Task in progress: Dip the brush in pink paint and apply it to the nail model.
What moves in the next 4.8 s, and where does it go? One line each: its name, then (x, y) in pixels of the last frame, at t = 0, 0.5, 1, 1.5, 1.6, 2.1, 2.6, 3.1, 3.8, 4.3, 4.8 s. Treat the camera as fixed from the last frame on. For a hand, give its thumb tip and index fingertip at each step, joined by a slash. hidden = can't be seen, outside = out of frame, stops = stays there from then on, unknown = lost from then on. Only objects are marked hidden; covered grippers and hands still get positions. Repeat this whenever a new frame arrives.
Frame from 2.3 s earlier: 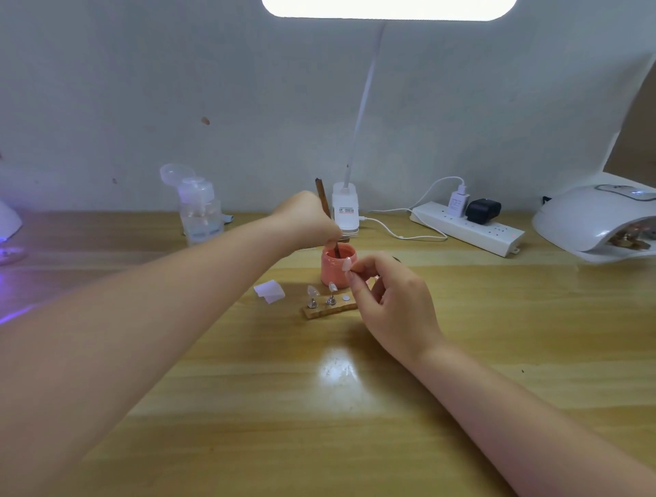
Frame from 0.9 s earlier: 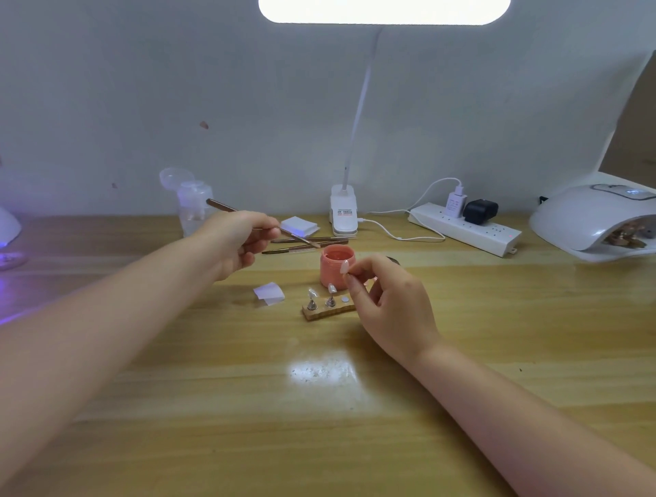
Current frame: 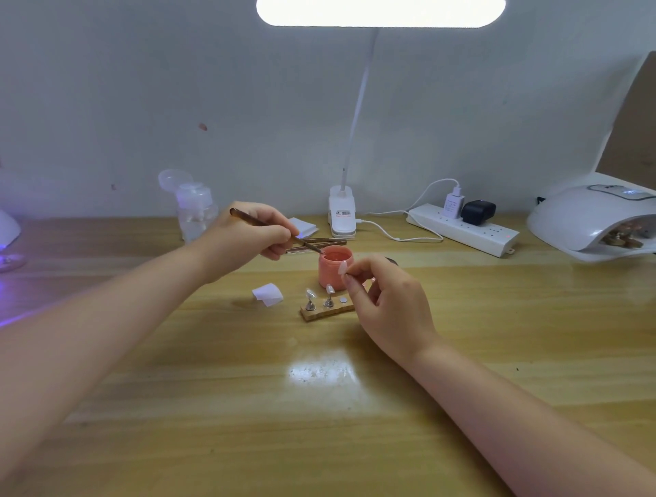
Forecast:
brown-handled nail brush: (277, 232) (268, 211) (274, 264) (288, 288) (283, 293) (276, 284) (301, 206) (320, 216) (291, 209) (320, 221) (297, 210)
nail tip model on metal peg: (342, 271) (349, 265) (357, 245) (356, 244) (358, 244) (366, 241) (349, 266) (353, 263) stops
left hand: (282, 234)/(296, 237) (270, 200)/(287, 206) (284, 254)/(303, 235) (307, 278)/(326, 257) (299, 281)/(322, 264) (297, 275)/(313, 263) (316, 206)/(315, 228) (328, 233)/(327, 244) (303, 212)/(308, 222) (330, 233)/(322, 242) (309, 213)/(312, 223)
right hand: (346, 276)/(348, 281) (352, 272)/(352, 273) (356, 250)/(359, 255) (356, 252)/(357, 254) (358, 250)/(360, 252) (365, 246)/(365, 249) (353, 274)/(353, 273) stops

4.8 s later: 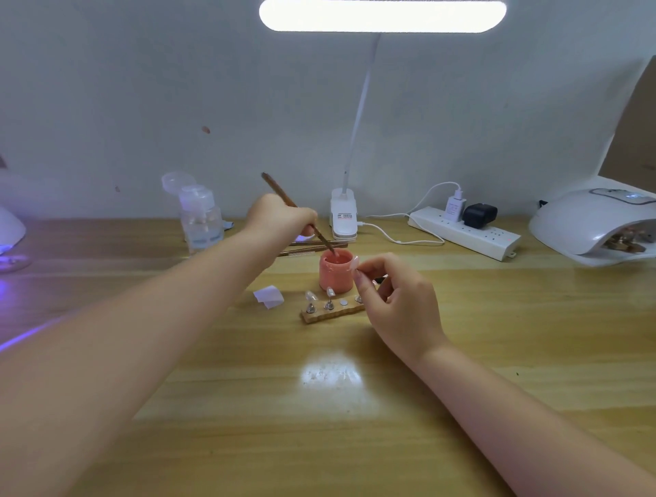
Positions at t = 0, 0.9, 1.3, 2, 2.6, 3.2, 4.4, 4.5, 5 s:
brown-handled nail brush: (298, 213) (265, 222) (261, 254) (273, 306) (278, 317) (272, 324) (274, 308) (265, 319) (263, 320)
nail tip model on metal peg: (355, 265) (354, 265) (354, 259) (343, 260) (345, 260) (345, 260) (341, 260) stops
left hand: (310, 215)/(313, 225) (280, 215)/(285, 219) (288, 241)/(293, 239) (305, 290)/(310, 272) (309, 297)/(317, 284) (303, 303)/(314, 290) (307, 290)/(315, 278) (297, 297)/(310, 293) (295, 299)/(309, 295)
right hand: (357, 275)/(357, 276) (356, 275)/(356, 277) (352, 268)/(354, 267) (342, 263)/(344, 272) stops

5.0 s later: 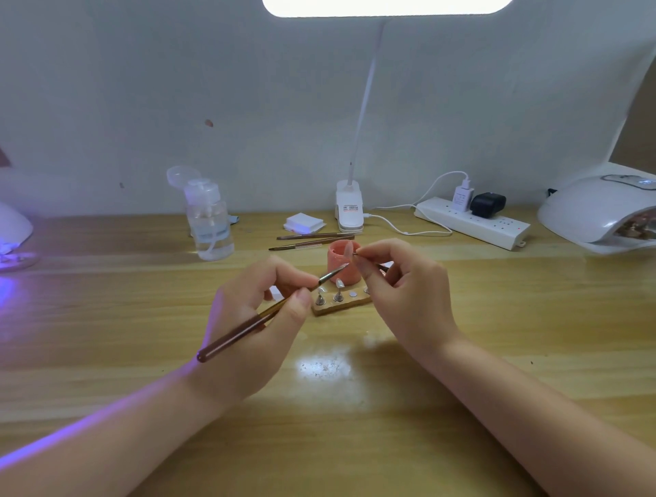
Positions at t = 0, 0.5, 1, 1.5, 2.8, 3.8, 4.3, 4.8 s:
brown-handled nail brush: (275, 310) (271, 307) (270, 303) (271, 294) (269, 303) (271, 308) (271, 306) (277, 305)
left hand: (307, 290)/(320, 286) (305, 285)/(315, 280) (300, 281)/(313, 278) (309, 272)/(313, 265) (301, 280)/(314, 278) (307, 287)/(319, 284) (304, 285)/(317, 285) (308, 287)/(323, 280)

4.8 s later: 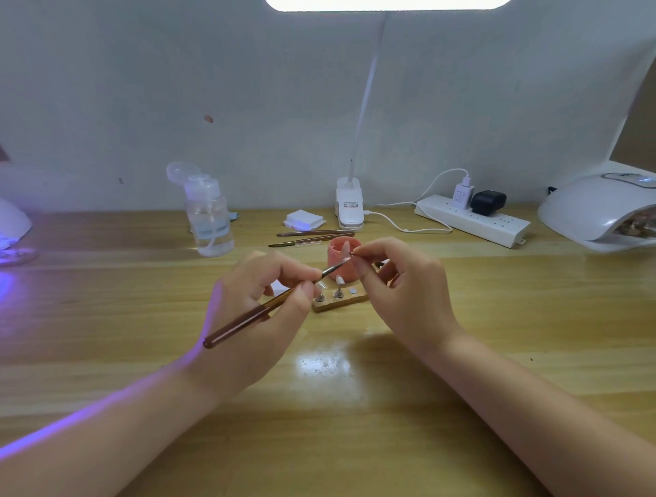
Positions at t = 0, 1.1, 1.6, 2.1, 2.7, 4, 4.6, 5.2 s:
brown-handled nail brush: (278, 300) (269, 290) (257, 288) (249, 281) (252, 285) (260, 287) (298, 200) (335, 210)
nail tip model on metal peg: (346, 250) (350, 248) (360, 243) (359, 250) (351, 281) hidden hidden hidden
left hand: (308, 282)/(323, 276) (298, 264)/(311, 261) (283, 262)/(298, 264) (267, 261)/(280, 259) (269, 266)/(282, 264) (279, 269)/(288, 268) (313, 201)/(318, 215) (335, 229)/(334, 232)
right hand: (352, 255)/(351, 255) (350, 256)/(350, 257) (356, 251)/(353, 244) (356, 256)/(353, 258) (355, 279)/(354, 283) (333, 285)/(335, 289) (337, 293)/(341, 294) (335, 292)/(339, 296)

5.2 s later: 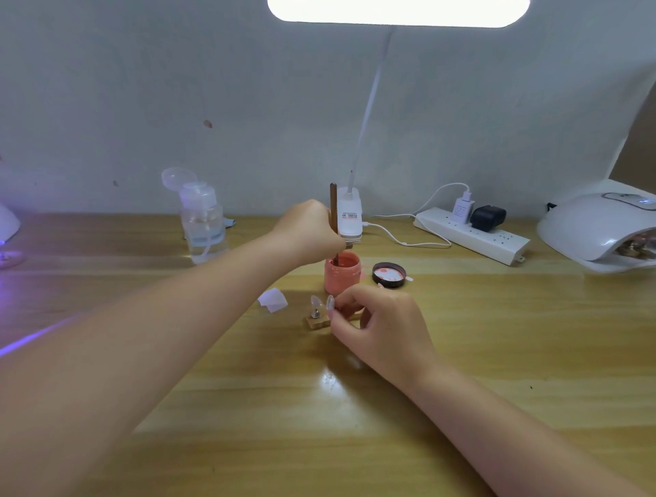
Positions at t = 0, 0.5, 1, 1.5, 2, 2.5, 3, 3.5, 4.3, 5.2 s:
brown-handled nail brush: (334, 223) (281, 225) (263, 240) (258, 287) (281, 326) (280, 333) (278, 332) (275, 333) (282, 322) (261, 240)
nail tip model on metal peg: (330, 305) (333, 307) (331, 308) (341, 288) (343, 285) stops
left hand: (333, 243)/(332, 246) (292, 228)/(294, 230) (278, 237)/(282, 242) (282, 272)/(292, 269) (308, 315)/(319, 293) (312, 321)/(322, 308) (306, 318)/(317, 308) (301, 321)/(314, 312) (309, 311)/(321, 296) (289, 242)/(305, 239)
right hand: (331, 310)/(336, 314) (334, 314)/(334, 314) (332, 314)/(332, 315) (341, 296)/(340, 298) (344, 290)/(340, 287) (345, 290)/(341, 287) (343, 291)/(341, 289) (345, 287)/(342, 287) (345, 289)/(342, 287) (345, 290)/(346, 298)

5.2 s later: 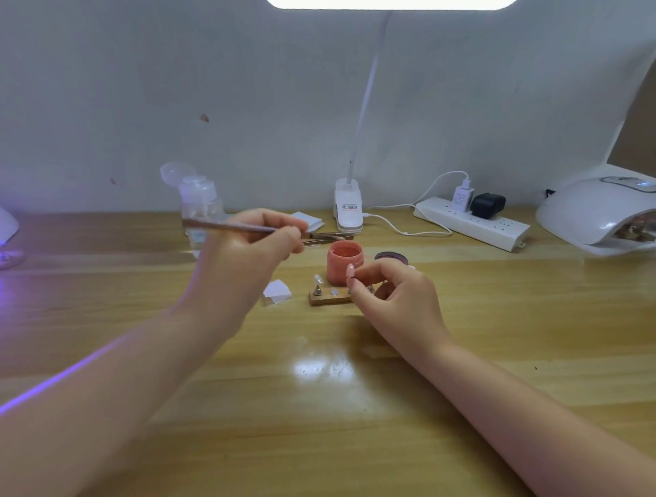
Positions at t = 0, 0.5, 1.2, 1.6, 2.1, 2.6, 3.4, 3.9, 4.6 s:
brown-handled nail brush: (264, 230) (336, 200) (323, 211) (288, 219) (280, 226) (256, 237) (286, 311) (282, 311) (268, 311)
left hand: (293, 231)/(309, 227) (340, 216)/(338, 225) (333, 226)/(323, 231) (301, 217)/(299, 223) (294, 224)/(291, 228) (283, 233)/(289, 230) (315, 297)/(318, 285) (316, 294)/(316, 286) (309, 300)/(308, 301)

